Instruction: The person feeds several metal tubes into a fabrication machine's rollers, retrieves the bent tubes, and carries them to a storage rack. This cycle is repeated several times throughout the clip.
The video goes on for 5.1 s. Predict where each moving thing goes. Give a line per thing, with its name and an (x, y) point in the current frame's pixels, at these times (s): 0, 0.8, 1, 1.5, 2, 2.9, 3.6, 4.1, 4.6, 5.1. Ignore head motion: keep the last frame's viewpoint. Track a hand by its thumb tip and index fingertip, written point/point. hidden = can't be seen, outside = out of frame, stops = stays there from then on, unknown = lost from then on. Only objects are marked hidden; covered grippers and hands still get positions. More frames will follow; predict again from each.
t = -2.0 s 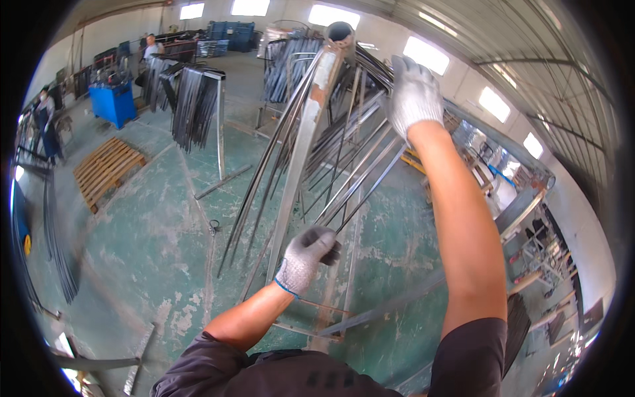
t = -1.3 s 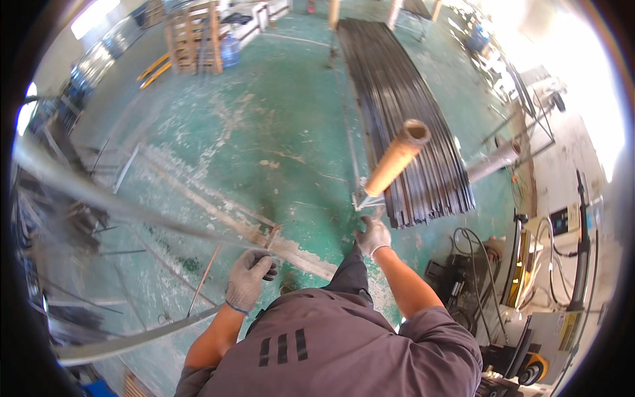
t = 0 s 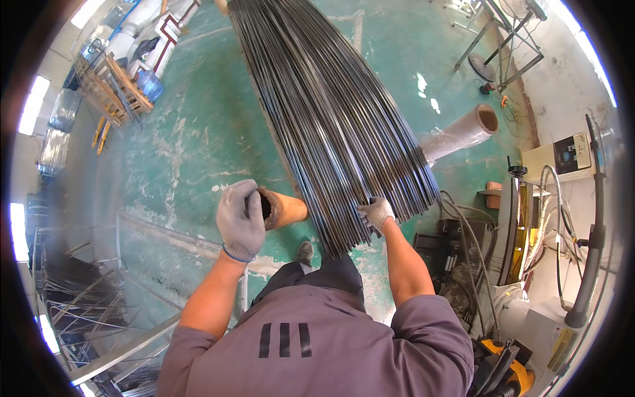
bundle of dark metal tubes: (335, 134) (338, 201) (342, 245) (380, 285) (445, 318) (477, 334) (466, 336) (470, 337) (475, 346) (474, 341)
left hand: (254, 195)/(252, 186) (336, 230)/(341, 234) (351, 248)/(353, 251) (450, 318)/(452, 316) (499, 379)/(506, 371) (539, 248)/(537, 255) (538, 287)/(537, 291) (539, 256)/(539, 263) (537, 279)/(536, 286) (531, 307)/(530, 308)
right hand: (359, 208)/(362, 207) (371, 379)/(379, 381) (367, 381)/(371, 384) outside outside outside (471, 383)/(476, 378) (477, 385)/(478, 382) (456, 393)/(454, 391) (457, 381)/(455, 378)

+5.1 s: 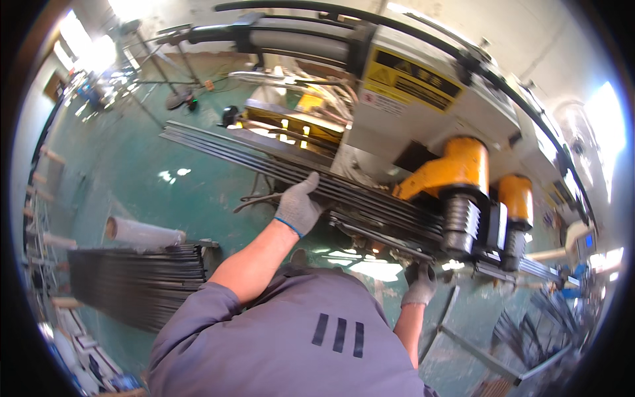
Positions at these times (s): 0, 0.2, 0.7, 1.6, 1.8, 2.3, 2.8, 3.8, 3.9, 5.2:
bundle of dark metal tubes: (397, 213) (388, 210) (384, 206) (414, 221) (421, 226) (400, 229) (400, 229) (444, 201) (443, 199) (432, 204)
left hand: (311, 172)/(321, 167) (252, 153)/(265, 148) (167, 133)/(176, 131) (164, 129)/(175, 131) (153, 138)/(165, 136) (262, 217)/(272, 222) (280, 250)/(284, 251) (255, 202)/(270, 202) (252, 191)/(268, 191) (599, 157)/(603, 144)
right hand: (425, 262)/(424, 261) (420, 268)/(417, 269) (419, 301)/(415, 306) (397, 317)/(395, 317) (395, 321)/(393, 322) (398, 303)/(396, 305) (416, 288)/(417, 282) (457, 252)/(453, 243) (458, 246)/(453, 238) (465, 216)/(461, 212)

